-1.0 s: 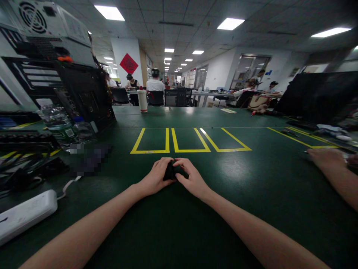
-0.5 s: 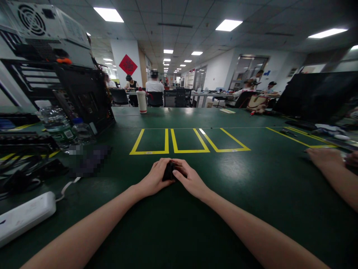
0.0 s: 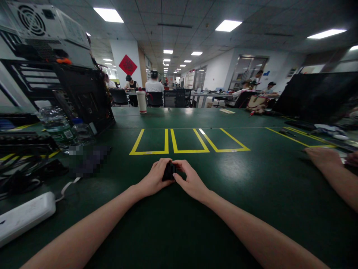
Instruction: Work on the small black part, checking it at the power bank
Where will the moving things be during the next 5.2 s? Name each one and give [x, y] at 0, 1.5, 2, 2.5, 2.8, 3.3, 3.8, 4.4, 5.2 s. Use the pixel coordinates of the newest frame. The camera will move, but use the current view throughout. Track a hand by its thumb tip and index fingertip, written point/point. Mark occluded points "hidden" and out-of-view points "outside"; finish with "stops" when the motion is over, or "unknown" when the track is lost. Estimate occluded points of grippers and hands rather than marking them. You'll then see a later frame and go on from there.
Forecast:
small black plastic part: [169, 171] [106, 224] [51, 245] [79, 228] [138, 184] [165, 169] stops
left hand: [172, 181]/[175, 162] [112, 237]/[118, 200] [60, 253]/[69, 215] unknown
right hand: [176, 175]/[172, 163] [111, 240]/[117, 209] [42, 262]/[61, 227] [76, 238]/[86, 212] [142, 187]/[139, 175] [170, 175]/[167, 166] [170, 172]/[170, 166] [171, 169]/[170, 166] [171, 169]/[170, 163]

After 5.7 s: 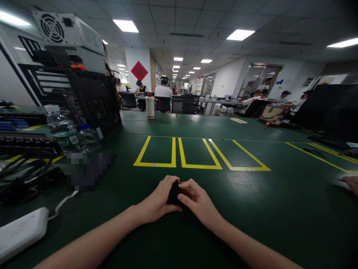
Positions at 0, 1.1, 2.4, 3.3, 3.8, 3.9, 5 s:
right hand: [180, 196]/[179, 191] [179, 203]/[179, 192] [180, 202]/[179, 189] [181, 206]/[177, 193] stops

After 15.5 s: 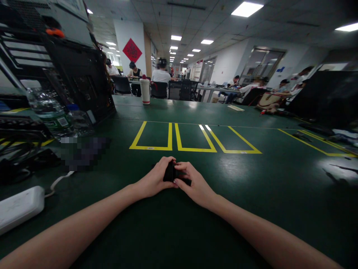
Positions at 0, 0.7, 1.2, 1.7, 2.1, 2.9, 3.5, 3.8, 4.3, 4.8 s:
small black plastic part: [170, 173] [170, 172] [172, 172] [173, 171] [167, 182] outside outside outside [18, 254] [149, 200]
left hand: [177, 185]/[180, 161] [177, 185]/[180, 161] [177, 184]/[179, 160] [176, 181]/[177, 159] [172, 198]/[173, 170] unknown
right hand: [178, 181]/[174, 169] [178, 180]/[174, 169] [180, 180]/[175, 167] [182, 180]/[181, 165] [186, 185]/[186, 171] outside [39, 246]/[30, 232] [45, 224]/[42, 221] outside/[27, 237] [151, 197]/[144, 191]

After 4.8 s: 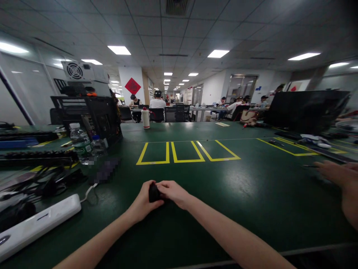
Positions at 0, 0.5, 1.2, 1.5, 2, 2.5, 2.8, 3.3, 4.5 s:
small black plastic part: [154, 193] [179, 177] [175, 177] [176, 178] stops
left hand: [160, 199]/[156, 181] [183, 186]/[183, 166] [178, 186]/[179, 168] [179, 187]/[180, 169] stops
right hand: [156, 188]/[151, 186] [183, 176]/[180, 170] [179, 185]/[176, 174] [180, 177]/[178, 176] [179, 182]/[177, 175] [180, 181]/[178, 175] [181, 180]/[179, 176] [180, 181]/[177, 175] [179, 178]/[179, 175]

